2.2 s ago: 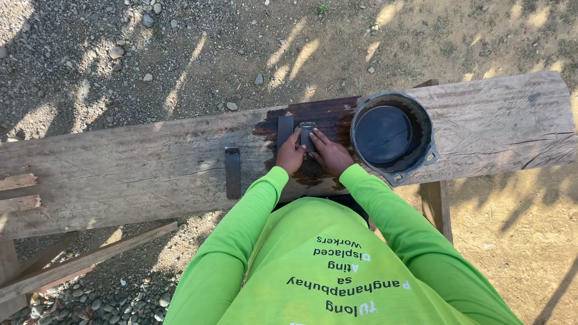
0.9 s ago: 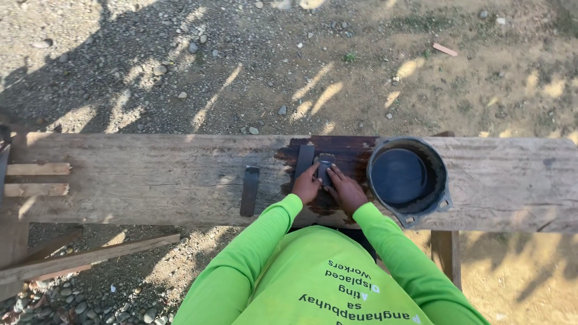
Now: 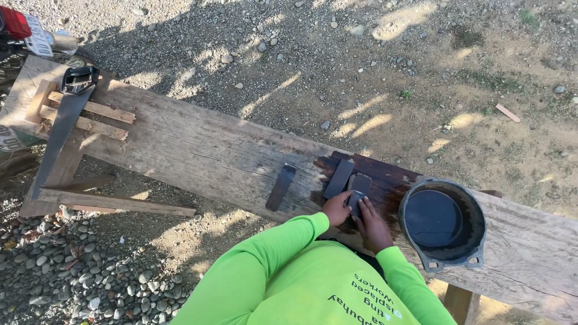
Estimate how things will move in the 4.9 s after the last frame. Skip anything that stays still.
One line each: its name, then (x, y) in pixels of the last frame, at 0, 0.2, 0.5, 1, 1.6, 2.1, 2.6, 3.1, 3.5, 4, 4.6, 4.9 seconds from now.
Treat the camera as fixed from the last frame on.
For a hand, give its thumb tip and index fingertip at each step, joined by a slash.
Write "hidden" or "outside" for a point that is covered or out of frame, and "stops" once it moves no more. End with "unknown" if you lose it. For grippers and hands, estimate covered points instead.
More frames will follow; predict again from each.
flat steel plane blade: (356, 203) (357, 195) (352, 206) (351, 199) (352, 203) (352, 201) (354, 195) (356, 189) (353, 196) (350, 202) (353, 195) (357, 192)
left hand: (351, 208)/(352, 190) (354, 200)/(354, 183) (346, 211)/(347, 192) (347, 206)/(348, 188) (346, 208)/(347, 190) (345, 208)/(346, 190) (348, 201)/(349, 184) (349, 195)/(350, 179) (347, 201)/(348, 184) (345, 207)/(345, 189) (348, 202)/(349, 184) (353, 198)/(353, 180)
right hand: (355, 217)/(361, 199) (357, 210)/(364, 191) (351, 221)/(357, 201) (352, 215)/(358, 195) (351, 217)/(357, 198) (351, 217)/(357, 198) (354, 210)/(358, 191) (357, 206)/(359, 185) (353, 213)/(357, 191) (350, 217)/(354, 196) (354, 212)/(358, 192) (356, 207)/(362, 188)

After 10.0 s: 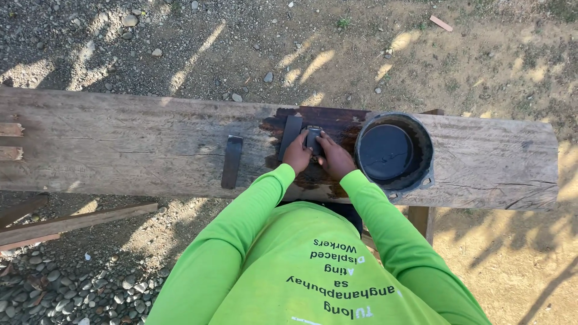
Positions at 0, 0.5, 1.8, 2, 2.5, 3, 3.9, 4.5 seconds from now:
flat steel plane blade: (312, 140) (313, 149) (314, 142) (313, 151) (311, 148) stops
left hand: (310, 150)/(307, 132) (309, 157)/(306, 138) (311, 151)/(307, 132) (310, 159)/(307, 140) (308, 156)/(304, 137) (305, 163)/(301, 143) (303, 163)/(301, 141) (302, 160)/(299, 138)
right hand: (320, 161)/(317, 138) (317, 167)/(317, 145) (317, 161)/(319, 139) (316, 169)/(318, 147) (314, 166)/(315, 144) (310, 172)/(312, 151) (310, 171)/(312, 149) (308, 168)/(312, 145)

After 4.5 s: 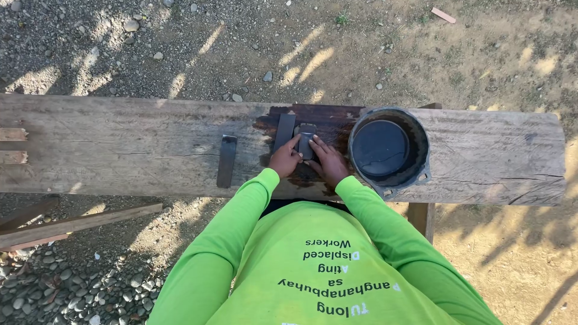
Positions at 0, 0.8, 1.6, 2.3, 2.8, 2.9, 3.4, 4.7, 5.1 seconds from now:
flat steel plane blade: (306, 146) (308, 148) (306, 158) (307, 157) (307, 151) (306, 160) (309, 149) (307, 141) (307, 142)
left hand: (301, 156)/(298, 134) (303, 159)/(300, 137) (302, 167)/(300, 145) (302, 164)/(300, 143) (302, 161)/(300, 140) (302, 168)/(300, 146) (304, 160)/(302, 139) (303, 148)/(301, 127) (301, 148)/(301, 128)
right hand: (307, 163)/(310, 141) (310, 166)/(311, 143) (311, 174)/(311, 152) (312, 171)/(311, 149) (311, 169)/(311, 147) (312, 176)/(310, 153) (312, 167)/(313, 146) (312, 156)/(311, 134) (308, 159)/(309, 136)

